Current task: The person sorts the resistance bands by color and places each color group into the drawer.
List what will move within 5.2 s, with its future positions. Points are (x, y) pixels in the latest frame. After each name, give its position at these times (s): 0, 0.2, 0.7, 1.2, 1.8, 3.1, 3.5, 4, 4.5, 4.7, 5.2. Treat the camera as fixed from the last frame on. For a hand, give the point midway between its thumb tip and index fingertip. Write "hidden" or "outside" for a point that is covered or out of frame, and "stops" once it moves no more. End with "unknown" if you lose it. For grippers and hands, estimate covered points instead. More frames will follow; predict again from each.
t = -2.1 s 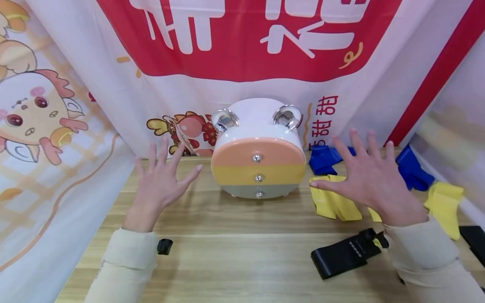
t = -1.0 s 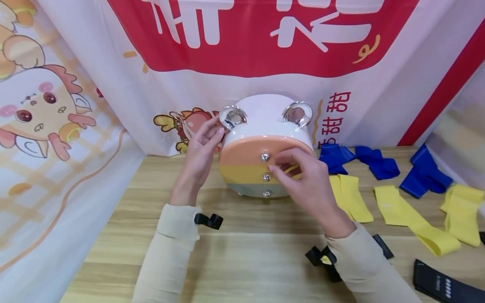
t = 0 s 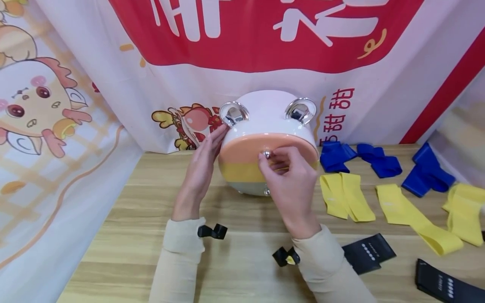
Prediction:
orange drawer with silver knob: (268, 150) (268, 150) (268, 151) (267, 156) (268, 162) (267, 169) stops
right hand: (263, 155) (262, 155) (262, 156) (261, 165) (261, 178) (260, 190) (260, 191) (272, 193) (345, 159) (344, 156) (328, 161)

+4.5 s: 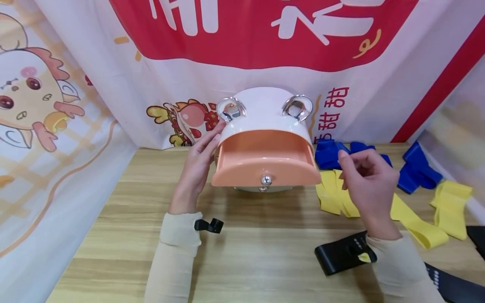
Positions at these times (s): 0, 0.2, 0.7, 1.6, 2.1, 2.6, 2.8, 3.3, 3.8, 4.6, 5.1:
blue resistance band: (329, 153) (329, 153) (329, 153) (327, 147) (328, 149) (327, 149) (327, 150) (326, 149) (325, 148) (326, 147) (348, 130)
right hand: (339, 156) (339, 153) (322, 158) (324, 157) (329, 155) (322, 159) (321, 161) (321, 164) (322, 167) (327, 161) (341, 133)

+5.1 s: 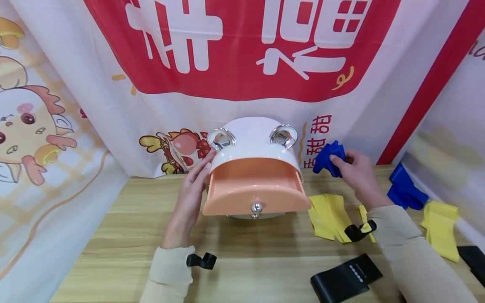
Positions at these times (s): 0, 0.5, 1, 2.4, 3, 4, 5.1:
blue resistance band: (330, 158) (321, 149) (291, 150) (254, 172) (257, 174) (262, 173) (262, 173)
right hand: (328, 158) (319, 144) (290, 147) (268, 183) (279, 174) (315, 161) (361, 182)

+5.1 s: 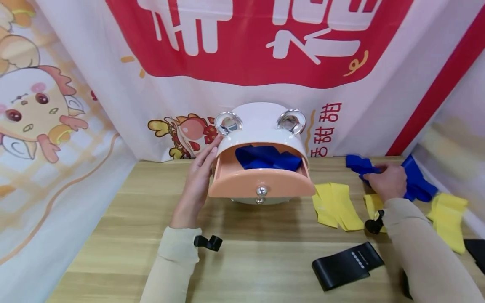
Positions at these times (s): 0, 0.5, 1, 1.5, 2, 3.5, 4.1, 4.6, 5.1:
blue resistance band: (363, 167) (362, 166) (361, 165) (361, 165) (361, 167) (348, 151) (336, 146) (322, 144) (296, 151)
right hand: (368, 172) (363, 169) (366, 169) (362, 170) (368, 169) (353, 144) (344, 136) (334, 131) (308, 137)

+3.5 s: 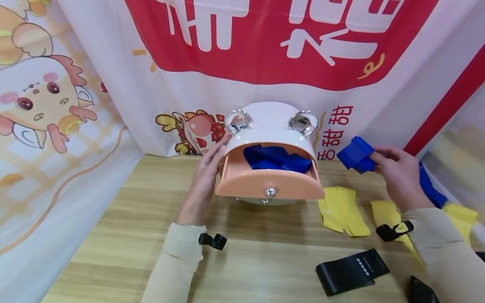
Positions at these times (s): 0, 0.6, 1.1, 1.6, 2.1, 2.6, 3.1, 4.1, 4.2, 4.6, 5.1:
blue resistance band: (358, 156) (347, 149) (334, 147) (307, 153) (270, 152) (261, 151) (259, 156) (270, 161) (271, 160) (273, 161) (277, 162)
right hand: (363, 149) (356, 140) (347, 135) (320, 140) (280, 144) (269, 142) (264, 147) (291, 158) (292, 159) (294, 158) (320, 151)

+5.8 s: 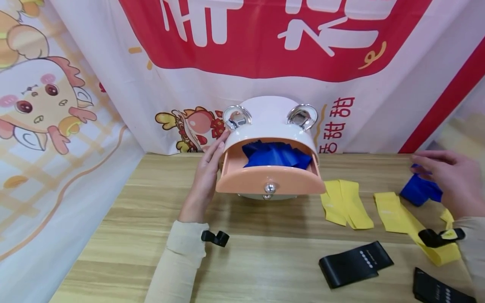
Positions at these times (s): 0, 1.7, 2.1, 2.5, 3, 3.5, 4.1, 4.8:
blue resistance band: (421, 188) hidden (412, 180) (403, 165) (387, 159) (369, 154) (353, 150) (322, 144)

